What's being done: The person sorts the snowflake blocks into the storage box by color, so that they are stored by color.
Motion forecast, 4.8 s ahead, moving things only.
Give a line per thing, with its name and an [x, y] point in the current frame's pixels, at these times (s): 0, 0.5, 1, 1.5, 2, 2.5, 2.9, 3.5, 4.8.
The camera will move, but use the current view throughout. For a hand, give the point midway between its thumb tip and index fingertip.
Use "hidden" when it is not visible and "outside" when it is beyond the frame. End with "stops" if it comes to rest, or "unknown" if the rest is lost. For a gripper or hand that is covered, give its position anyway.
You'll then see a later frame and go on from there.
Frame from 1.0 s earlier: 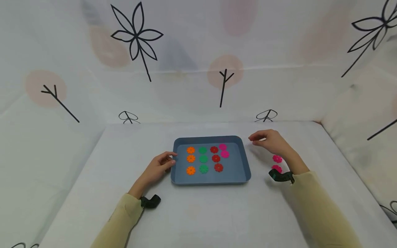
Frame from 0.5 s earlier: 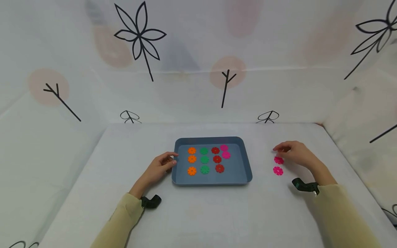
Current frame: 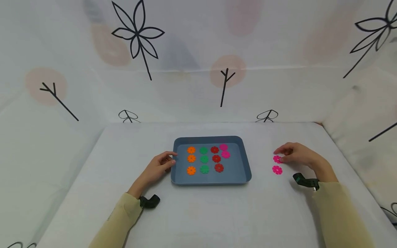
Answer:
pink snowflake block: [277, 159] [278, 158] [279, 157] [280, 154] [272, 146] [257, 142] [246, 145] [225, 151] [228, 163]
right hand: [283, 157] [284, 158] [285, 156] [287, 151] [280, 143] [266, 140] [254, 142] [232, 148] [233, 159]

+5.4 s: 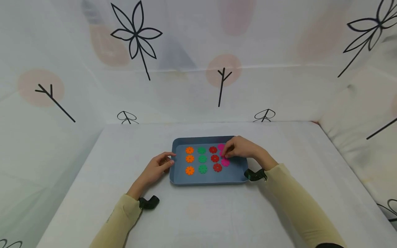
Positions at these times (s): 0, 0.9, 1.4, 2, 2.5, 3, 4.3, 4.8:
pink snowflake block: [275, 168] [275, 168] [275, 168] [278, 168] [276, 167] [274, 164] [233, 160] [231, 167]
right hand: [230, 157] [261, 150] [282, 167] [284, 167] [285, 166] [280, 162] [239, 156] [235, 162]

